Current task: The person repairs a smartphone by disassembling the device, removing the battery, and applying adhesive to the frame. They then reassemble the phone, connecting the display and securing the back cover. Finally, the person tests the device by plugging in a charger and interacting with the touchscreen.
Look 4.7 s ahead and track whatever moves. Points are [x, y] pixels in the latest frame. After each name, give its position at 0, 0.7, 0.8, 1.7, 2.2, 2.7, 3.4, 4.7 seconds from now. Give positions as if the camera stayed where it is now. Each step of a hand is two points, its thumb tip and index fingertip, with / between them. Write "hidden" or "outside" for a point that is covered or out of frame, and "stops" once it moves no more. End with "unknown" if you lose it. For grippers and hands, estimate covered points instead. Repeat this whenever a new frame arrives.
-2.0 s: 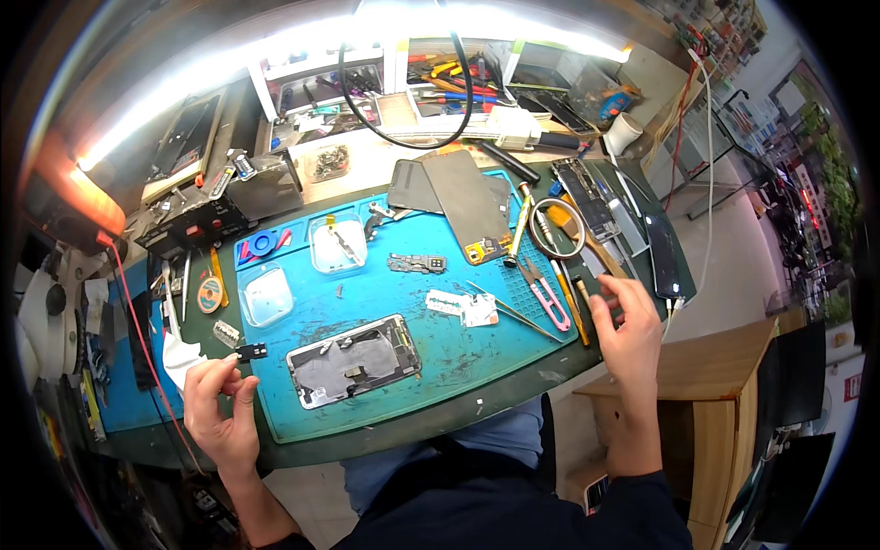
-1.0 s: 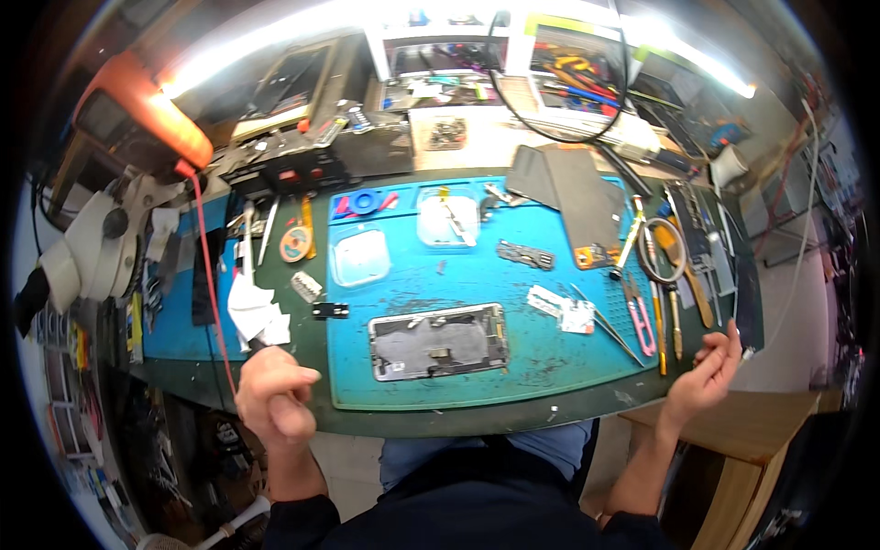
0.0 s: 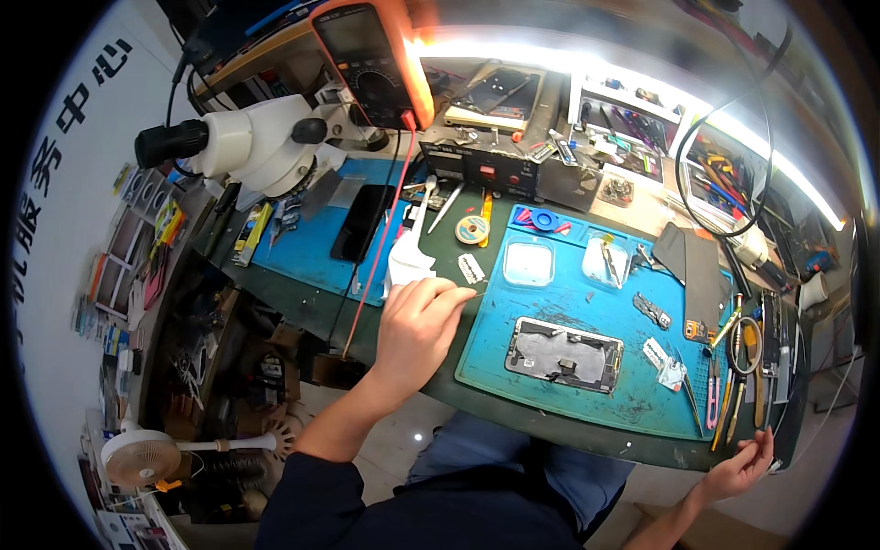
black razor blade: [471, 305] [447, 315] stops
crumpled white wipe: [408, 263] [416, 259] [409, 267] [397, 287] stops
left hand: [460, 309]/[467, 291] [426, 301]/[422, 276] [423, 304]/[424, 283] [456, 349]/[461, 338] [545, 399]/[551, 341] [552, 403]/[551, 335] [535, 398]/[547, 342] [571, 433]/[591, 398]
right hand: [756, 447]/[770, 429] [759, 437]/[772, 419] [759, 435]/[771, 416] [754, 442]/[763, 426] [731, 408]/[750, 368] outside [705, 319]/[701, 285] [699, 408]/[707, 395]

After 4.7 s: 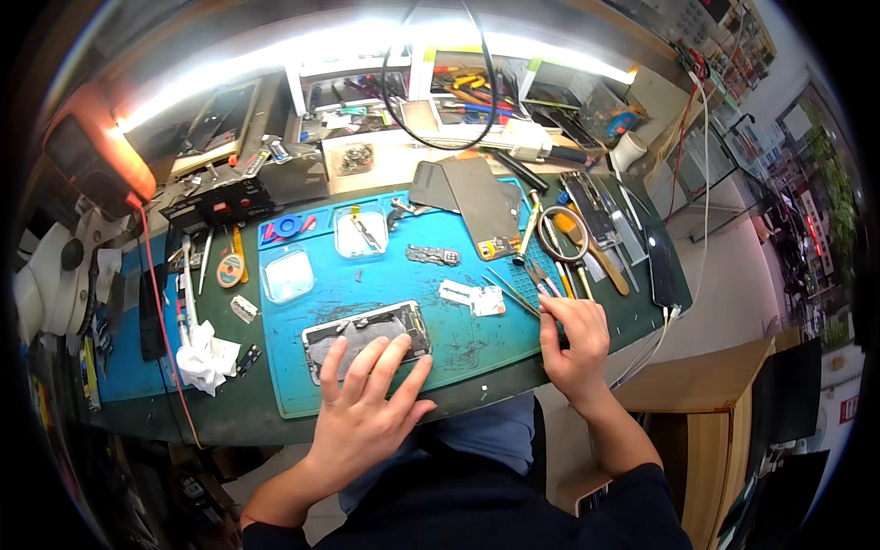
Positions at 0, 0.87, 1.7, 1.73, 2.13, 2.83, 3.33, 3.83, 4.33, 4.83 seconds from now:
left hand: [426, 405]/[421, 366] [439, 406]/[429, 367] [118, 432]/[108, 423] [122, 442]/[112, 433] [181, 366]/[175, 349] [171, 371]/[173, 343] [168, 391]/[190, 356] [212, 405]/[250, 372] [207, 399]/[191, 391] [121, 396]/[98, 393]
right hand: [546, 314]/[544, 299] [573, 303]/[573, 284] [581, 308]/[577, 282] [576, 308]/[569, 282] [575, 317]/[575, 293] [626, 297]/[628, 281] [618, 299]/[619, 286] [635, 298]/[635, 283] [643, 273]/[647, 259] [644, 265]/[644, 259]

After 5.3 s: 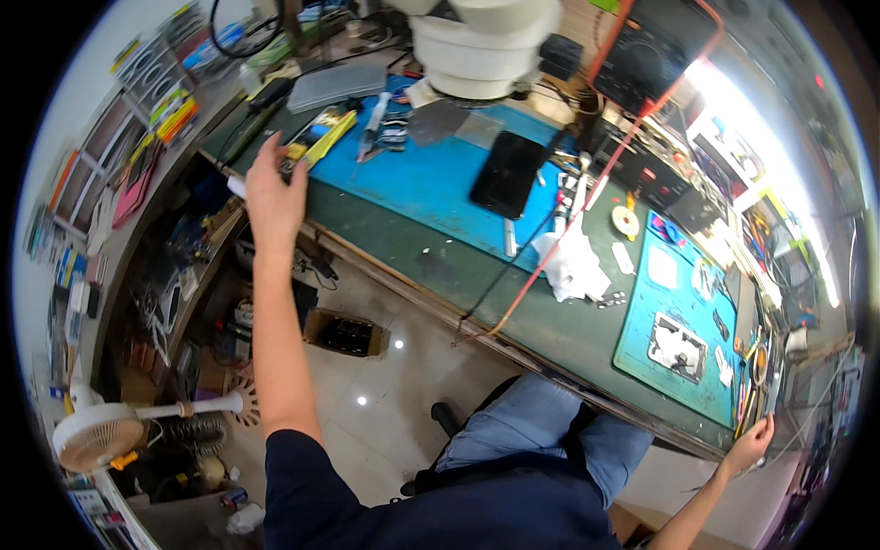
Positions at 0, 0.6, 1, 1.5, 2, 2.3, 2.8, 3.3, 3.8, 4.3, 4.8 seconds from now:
syringe with pink tip: [510, 236] [510, 221] [509, 212] [633, 261] [718, 418] [714, 397] [706, 413] stops
crumpled white wipe: [568, 263] [537, 258] [501, 232] stops
left hand: [303, 160]/[278, 135] [551, 222]/[545, 203] [553, 200]/[548, 181] [682, 276]/[688, 260] [669, 414]/[694, 377] [666, 434]/[676, 393] [673, 436]/[672, 401] [674, 433]/[674, 399] [676, 426]/[675, 397] stops
right hand: [765, 421]/[770, 416] [754, 425]/[759, 418] [752, 427]/[757, 419] [745, 442]/[754, 431] [739, 426]/[730, 416] [724, 406]/[730, 397] [716, 418]/[721, 406] [717, 425]/[726, 408] stops

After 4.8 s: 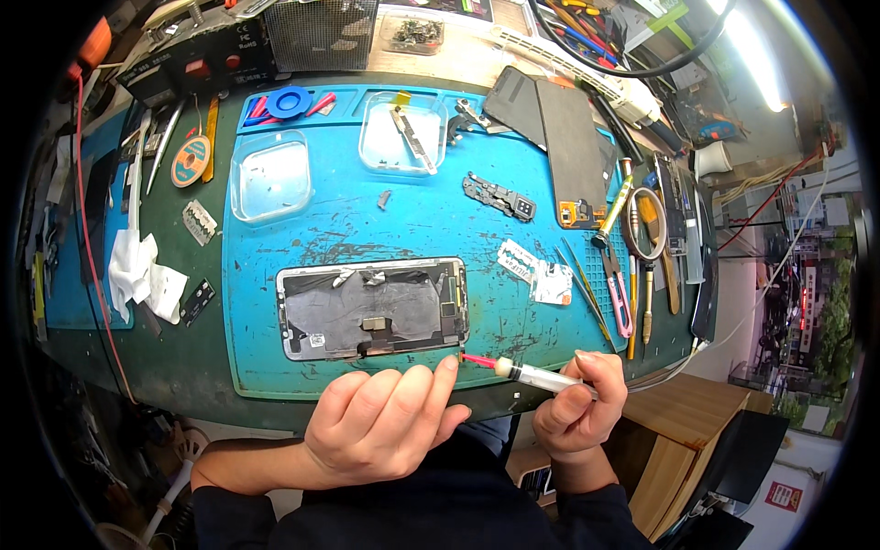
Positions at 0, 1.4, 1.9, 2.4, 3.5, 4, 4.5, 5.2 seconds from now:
right hand: [566, 391]/[580, 350] [571, 388]/[582, 349] [571, 391]/[584, 350] [570, 391]/[581, 354] [556, 410]/[579, 380] [558, 409]/[579, 379] [561, 409]/[578, 379] [561, 401]/[576, 379]

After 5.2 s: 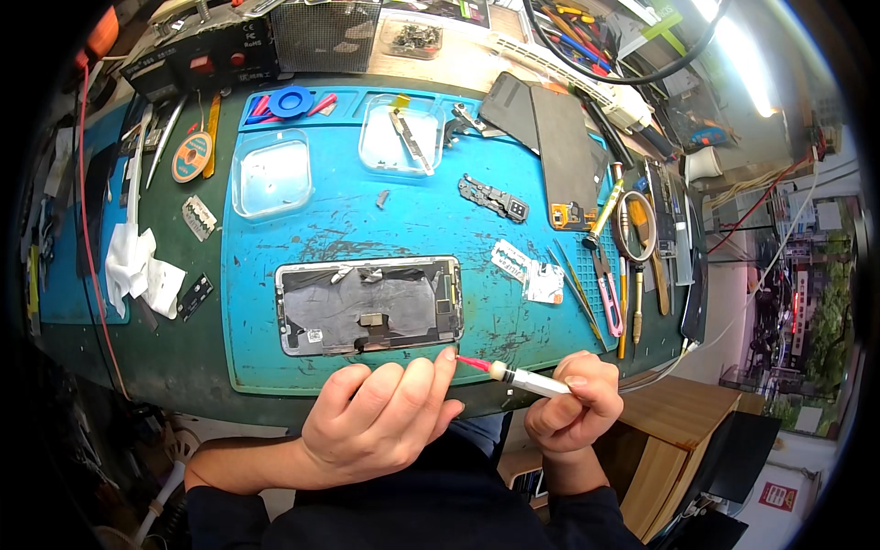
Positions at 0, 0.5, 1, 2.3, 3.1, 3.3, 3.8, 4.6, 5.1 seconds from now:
syringe with pink tip: [523, 379] [525, 374] [640, 300] [636, 309] stops
metal tweezers with yellow band: [577, 294] [577, 294] [577, 294] [597, 315] [616, 352] [615, 355] [621, 377] [581, 464] [219, 417]
right hand: [554, 397]/[568, 376] [556, 392]/[571, 374] [631, 349]/[648, 327] [607, 332]/[615, 336] [585, 319]/[587, 324] [582, 319]/[587, 323] [600, 327]/[610, 322] [567, 440]/[604, 410] unknown

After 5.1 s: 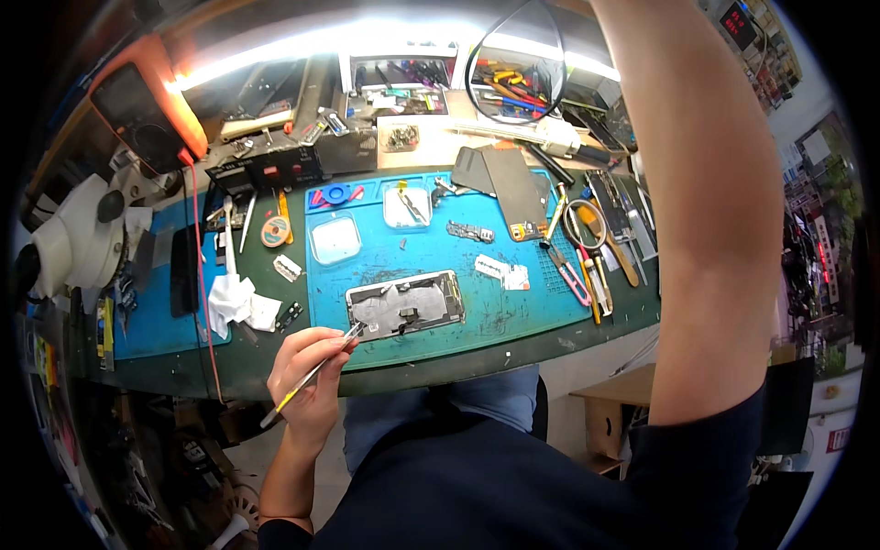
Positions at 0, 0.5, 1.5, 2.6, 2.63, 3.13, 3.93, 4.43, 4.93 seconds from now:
phone display assembly: [404, 305] [404, 305] [408, 303] [423, 304] [427, 304] [437, 310] stops
metal tweezers with yellow band: [311, 375] [346, 386] [344, 341] [362, 355] [363, 355] [337, 357] [314, 336] [324, 319] [324, 319]
yellow and blue soldering iron: hidden hidden [477, 257] [521, 277] [523, 281] [546, 307] [551, 305] [557, 310] [562, 308]
left hand: [344, 351]/[341, 339] [376, 364]/[376, 353] [357, 339]/[358, 308] [370, 328]/[383, 300] [372, 326]/[387, 298] [350, 327]/[356, 309] [290, 321]/[312, 297] [407, 385]/[410, 362] [423, 381]/[420, 365]

